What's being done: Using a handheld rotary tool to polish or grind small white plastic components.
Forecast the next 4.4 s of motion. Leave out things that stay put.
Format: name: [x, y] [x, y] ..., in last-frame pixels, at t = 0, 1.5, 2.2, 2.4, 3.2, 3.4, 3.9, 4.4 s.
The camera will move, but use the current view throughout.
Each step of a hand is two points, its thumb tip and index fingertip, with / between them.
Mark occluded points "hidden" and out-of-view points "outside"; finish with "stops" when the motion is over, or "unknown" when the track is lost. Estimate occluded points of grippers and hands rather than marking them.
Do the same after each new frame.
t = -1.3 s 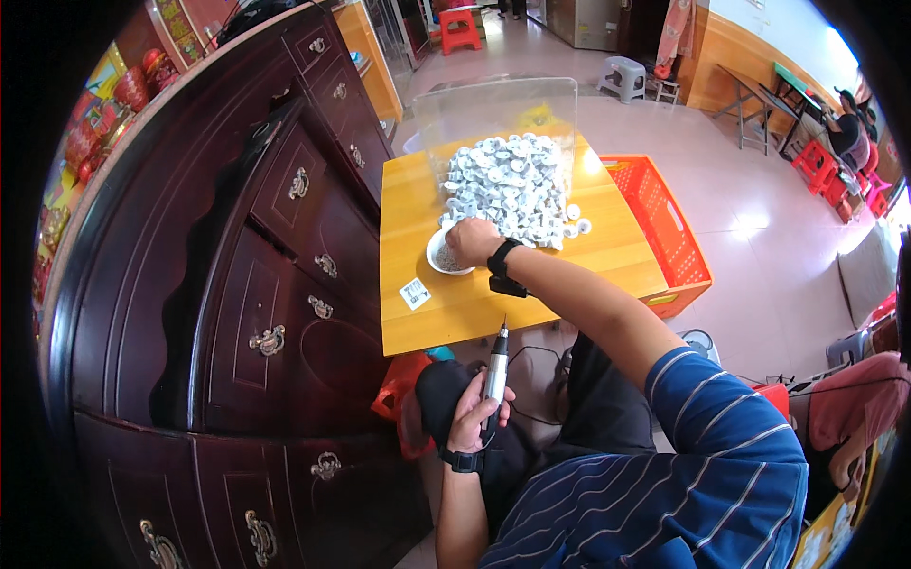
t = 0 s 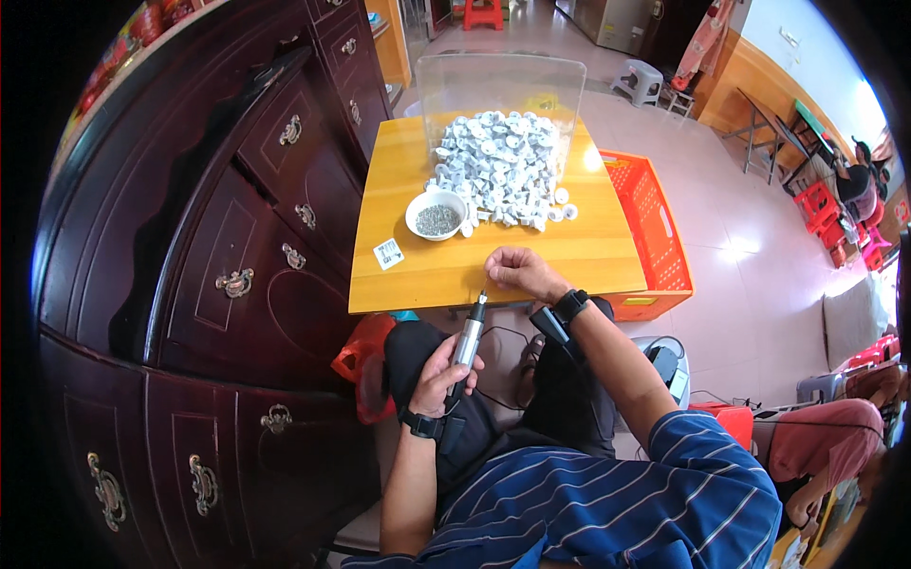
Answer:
small white plastic component: [539, 223] [544, 218] [511, 243] [507, 245] [489, 268] stops
right hand: [489, 274]/[488, 273] [539, 219]/[538, 211] [514, 239]/[512, 226] [506, 245]/[505, 237] [486, 270]/[483, 256] [487, 275]/[481, 262] stops

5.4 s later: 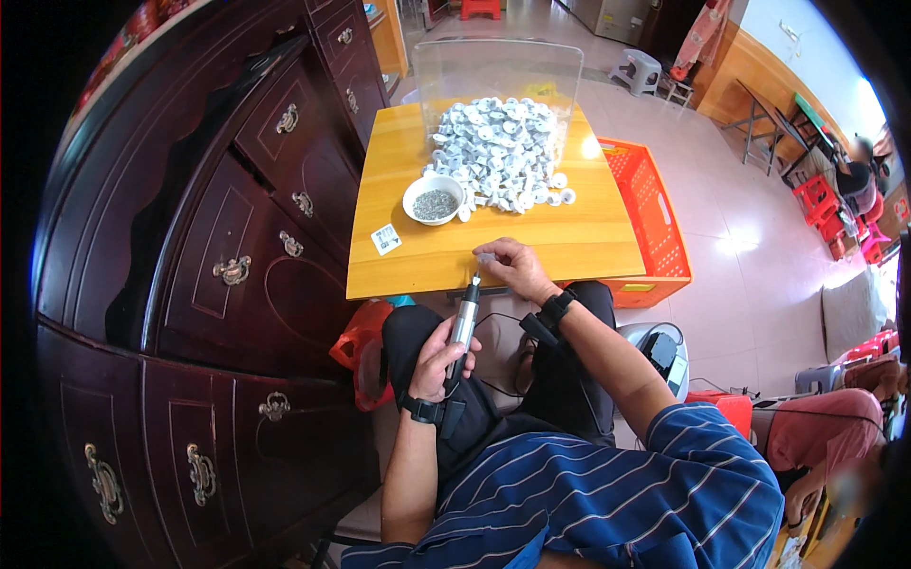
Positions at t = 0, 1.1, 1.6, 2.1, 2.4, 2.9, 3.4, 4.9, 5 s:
small white plastic component: [485, 257] [509, 221] stops
right hand: [485, 264]/[477, 254] [500, 233]/[498, 225] [479, 258]/[470, 269] [474, 261]/[465, 264] [473, 261]/[467, 261] [474, 253]/[470, 252] [474, 254]/[472, 257] [484, 269]/[482, 265] [489, 273]/[486, 268]

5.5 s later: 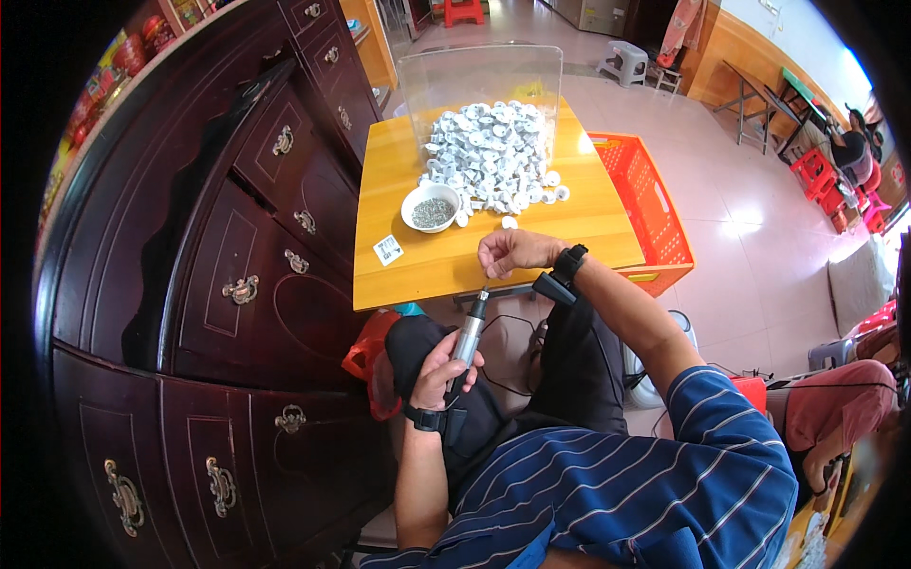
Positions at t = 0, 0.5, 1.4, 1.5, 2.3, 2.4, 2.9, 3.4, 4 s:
small white plastic component: [510, 222] [510, 222] [510, 222] [510, 222] [509, 223] [508, 223] [510, 221] [482, 261] [483, 264]
right hand: [491, 277]/[488, 271] [487, 272]/[485, 263] [483, 269]/[484, 261] [483, 269]/[484, 261] [497, 237]/[495, 230] [507, 226]/[506, 217] [506, 231]/[507, 220] [479, 264]/[475, 256] [479, 268]/[476, 259]

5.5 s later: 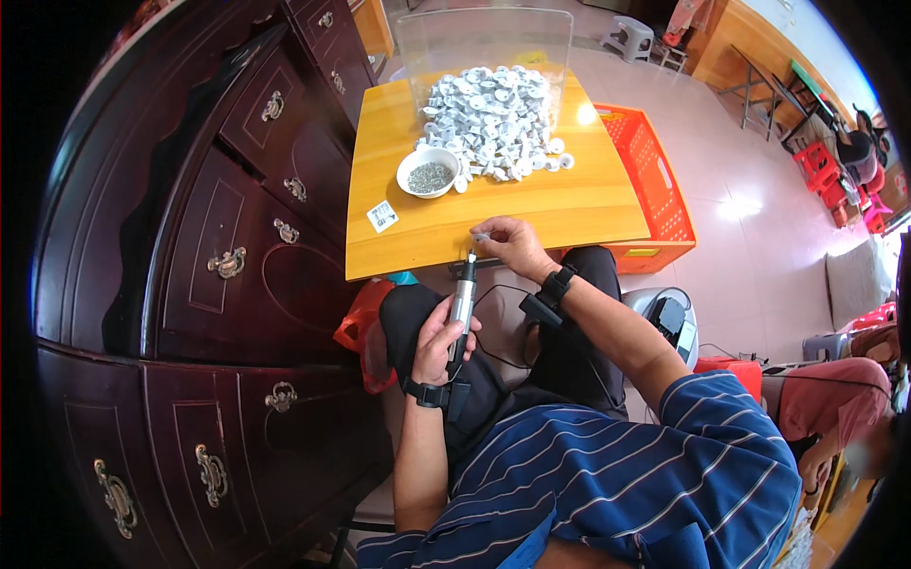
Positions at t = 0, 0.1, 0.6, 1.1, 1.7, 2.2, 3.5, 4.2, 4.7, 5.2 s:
silver handheld rotary tool: hidden [462, 305] [459, 306] [463, 305] [463, 307] [463, 309] [460, 304] [458, 303] [454, 323] [454, 305]
small white plastic component: [481, 236] [480, 237] [513, 215] [555, 199] [600, 184] stops
right hand: [479, 242]/[475, 233] [479, 243]/[475, 234] [510, 219]/[508, 211] [596, 180]/[595, 173] unknown

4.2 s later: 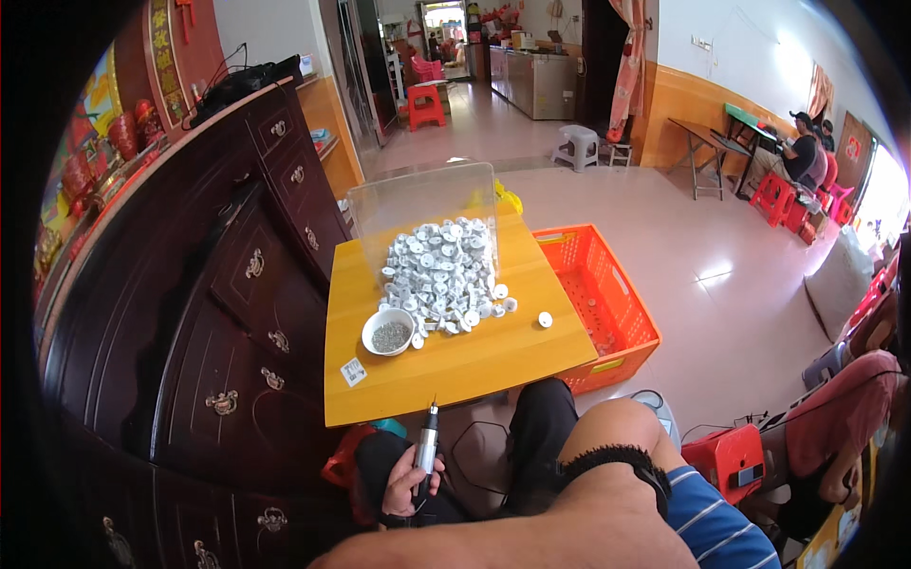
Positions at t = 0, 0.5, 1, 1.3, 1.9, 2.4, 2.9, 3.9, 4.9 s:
handful of white plastic components: [503, 302] [503, 302] [503, 302] [469, 287] [450, 323] [445, 328] [461, 340] stops

